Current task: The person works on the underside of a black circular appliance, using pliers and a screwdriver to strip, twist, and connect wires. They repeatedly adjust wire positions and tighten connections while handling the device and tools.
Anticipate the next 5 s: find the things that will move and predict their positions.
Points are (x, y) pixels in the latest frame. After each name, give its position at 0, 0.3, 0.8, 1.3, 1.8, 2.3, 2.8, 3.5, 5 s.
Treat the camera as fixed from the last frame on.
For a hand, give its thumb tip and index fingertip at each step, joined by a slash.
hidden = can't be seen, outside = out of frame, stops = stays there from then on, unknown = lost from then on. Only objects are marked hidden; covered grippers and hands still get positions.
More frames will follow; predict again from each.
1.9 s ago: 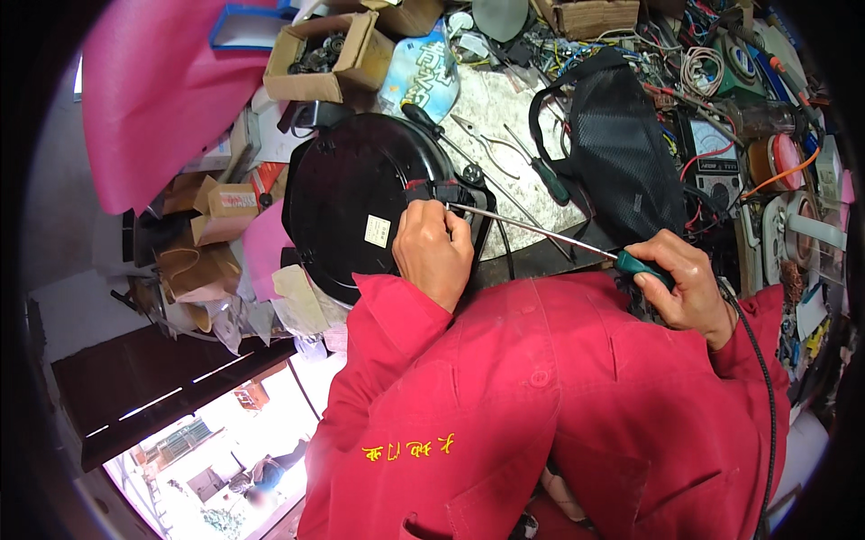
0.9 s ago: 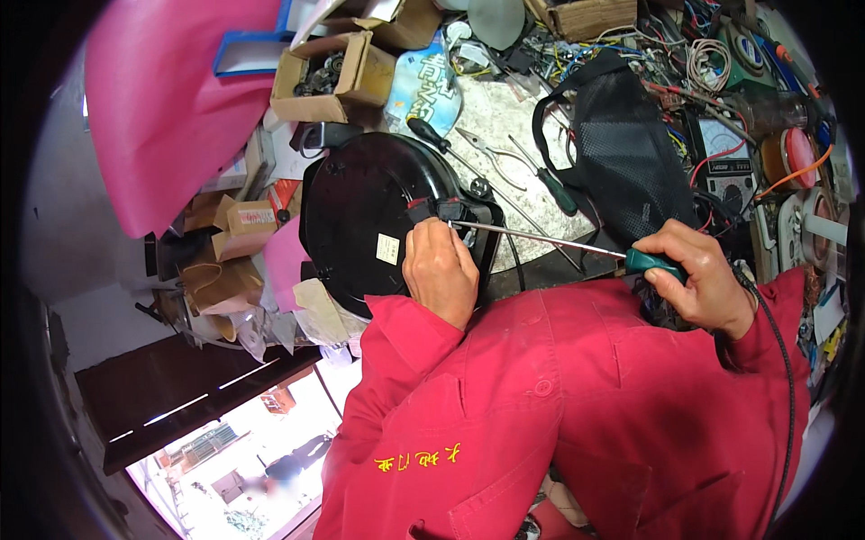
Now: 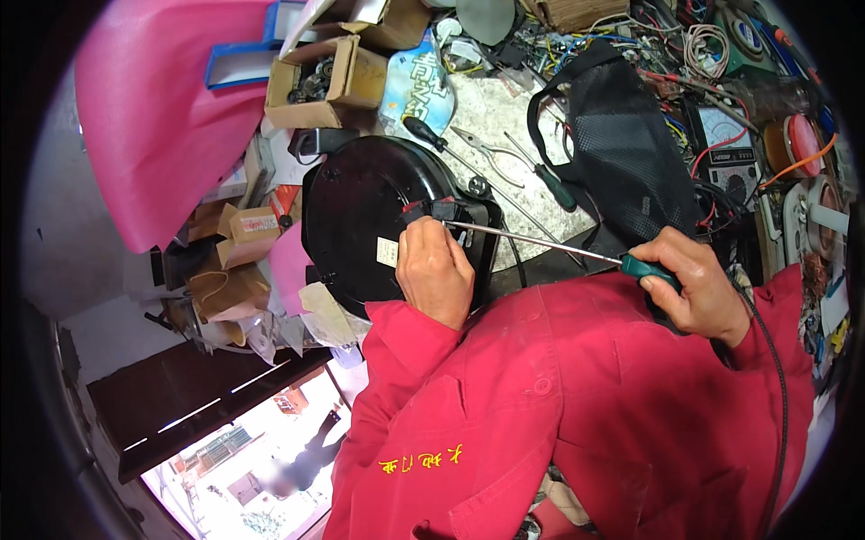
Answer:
long screwdriver with teal-green handle: (578, 252) (574, 257) (576, 266) (581, 258) (582, 250) (590, 247) (528, 148) (498, 127) (508, 140)
metal needle-nose pliers: (492, 155) (492, 155) (492, 155) (492, 155) (492, 155) (492, 155) (492, 155) (492, 155) (536, 218)
left hand: (443, 234)/(442, 230) (440, 233)/(440, 226) (453, 246)/(455, 240) (452, 234)/(449, 228) (448, 234)/(447, 227) (447, 235)/(446, 228) (444, 239)/(441, 235) (447, 242)/(446, 237) (448, 251)/(454, 241)
right hand: (647, 282)/(637, 258) (642, 294)/(634, 262) (645, 305)/(639, 272) (651, 294)/(641, 262) (654, 281)/(638, 247) (664, 274)/(646, 239) (576, 217)/(566, 173) (518, 170)/(517, 167) (528, 251)/(510, 251)

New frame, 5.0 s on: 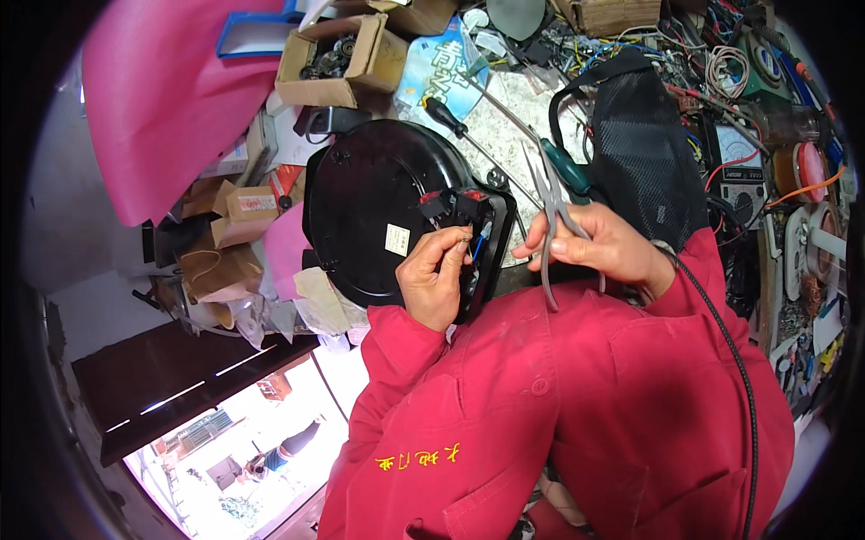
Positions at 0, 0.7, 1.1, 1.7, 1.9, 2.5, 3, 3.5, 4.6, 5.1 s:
metal needle-nose pliers: (557, 216) (544, 241) (538, 236) stops
right hand: (549, 248)/(528, 247) (562, 252)/(575, 245) (555, 247)/(568, 242) (550, 247)/(561, 239) (554, 247)/(564, 239) (560, 249)/(566, 241) (565, 244)/(570, 235) (565, 235)/(569, 225) (557, 230)/(569, 224) (568, 239)/(573, 230)

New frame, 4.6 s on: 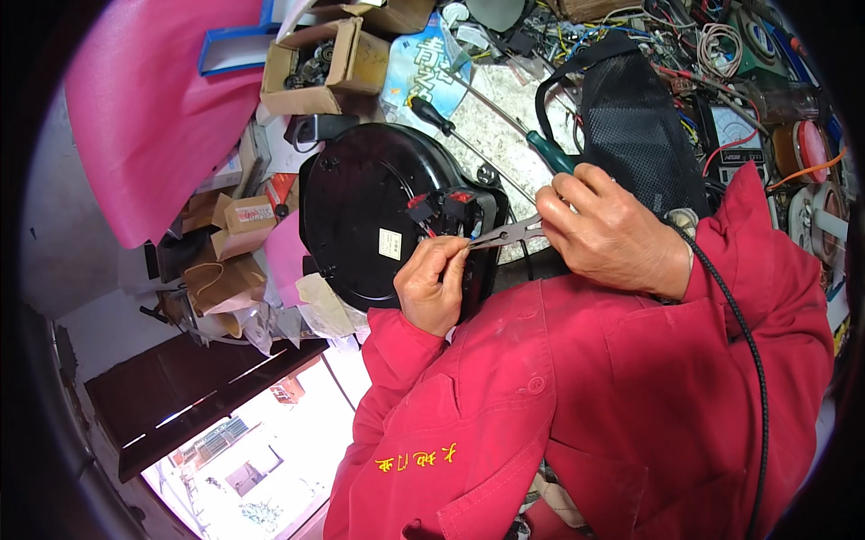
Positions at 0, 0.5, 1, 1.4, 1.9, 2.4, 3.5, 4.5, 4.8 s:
metal needle-nose pliers: (524, 229) (524, 234) (521, 237) (522, 230) (518, 122) (479, 124) hidden (503, 131) (503, 131)
black and red rocker switch: (420, 208) (420, 208) (420, 208) (420, 208) (420, 208) (420, 208) (430, 204) (460, 231) (464, 238)
right hand: (549, 225)/(561, 218) (560, 234)/(566, 225) (562, 241)/(572, 227) (559, 230)/(568, 219) (535, 147)/(544, 137) (483, 134)/(484, 124) (431, 207)/(434, 194) (481, 235)/(456, 211) (489, 240)/(460, 216)

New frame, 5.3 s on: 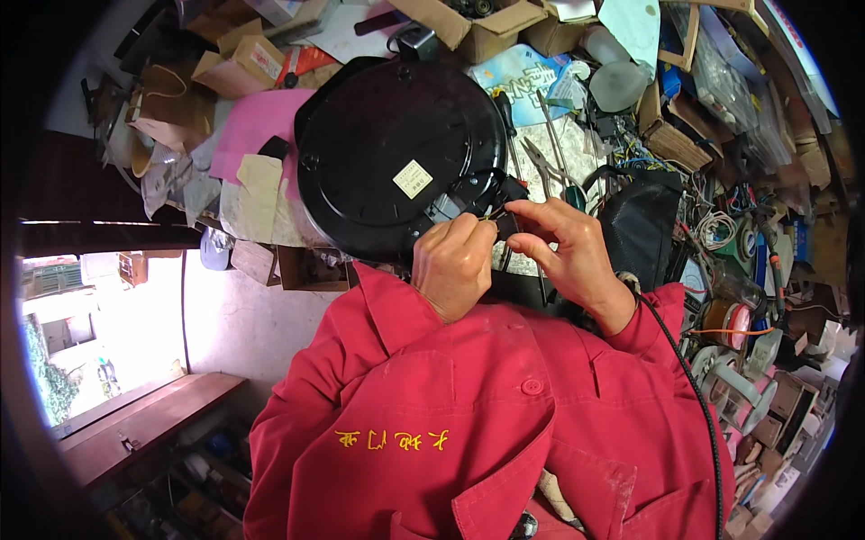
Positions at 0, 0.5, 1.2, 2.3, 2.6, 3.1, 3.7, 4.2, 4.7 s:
black and red rocker switch: (506, 225) (506, 225) (508, 221) (475, 171) (488, 172) stops
left hand: (490, 239)/(491, 235) (489, 238)/(490, 238) (487, 233)/(486, 233) (468, 182)/(455, 169) (480, 201)/(481, 198) (472, 198)/(472, 196) (477, 201)/(476, 198) (470, 190)/(473, 183) (462, 199)/(460, 197)
right hand: (509, 243)/(510, 207) (511, 241)/(511, 208) (517, 236)/(512, 207) (547, 249)/(555, 244) (567, 248)/(571, 247) (560, 194)/(559, 191) (553, 167)/(556, 168) (631, 172)/(628, 154) (557, 234)/(558, 237)

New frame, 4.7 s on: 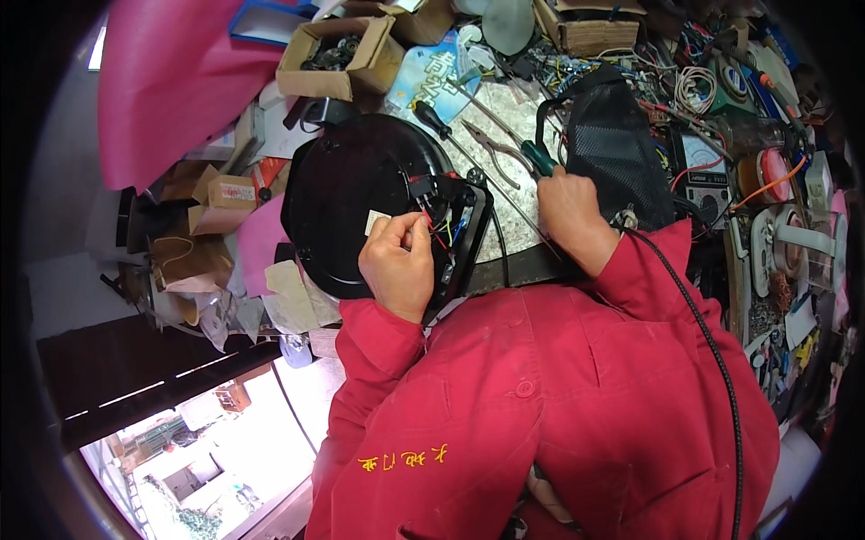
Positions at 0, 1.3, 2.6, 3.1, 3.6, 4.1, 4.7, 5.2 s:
short screwdriver with dark green handle: (553, 189) (525, 219) (499, 229) (479, 220) (479, 217) (472, 210) (458, 211) (456, 214)
black and red rocker switch: (422, 186) (421, 187) (401, 214) (401, 218) (401, 220) (402, 224) stops
left hand: (422, 220)/(420, 219) (452, 205)/(430, 193) (406, 233)/(392, 201) (404, 236)/(395, 208) (405, 239)/(396, 211) (405, 244)/(398, 213) (399, 247)/(399, 215) (398, 247)/(399, 216)
right hand: (545, 192)/(549, 193) (559, 242)/(542, 231) (514, 250)/(504, 222) (503, 251)/(487, 225) (498, 240)/(489, 220) (491, 225)/(489, 216) (486, 231)/(477, 216) (489, 237)/(490, 227)

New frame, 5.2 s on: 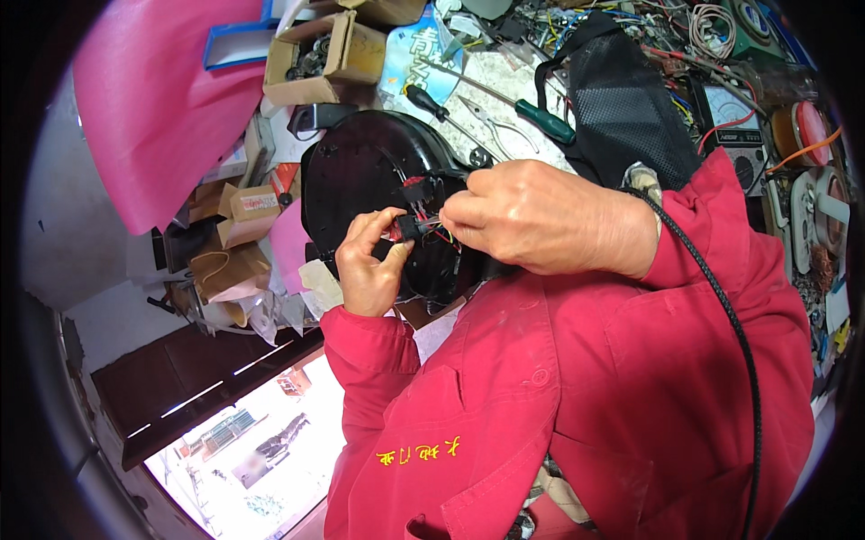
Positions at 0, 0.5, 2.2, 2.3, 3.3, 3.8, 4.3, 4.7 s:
short screwdriver with dark green handle: (439, 220) (458, 205) (468, 216) (468, 216) (518, 125) (521, 114) (555, 153) hidden
left hand: (406, 245)/(401, 215) (402, 245)/(394, 215) (399, 244)/(385, 213) (395, 245)/(382, 215) (361, 288)/(356, 290) (343, 276)/(329, 274) (446, 217)/(436, 207) (450, 207)/(445, 202)
right hand: (483, 236)/(484, 224) (482, 208)/(474, 200) (499, 233)/(492, 222) (500, 231)/(495, 219) (547, 142)/(532, 116) (540, 142)/(527, 109) (565, 189)/(549, 164) (517, 140)/(522, 140)

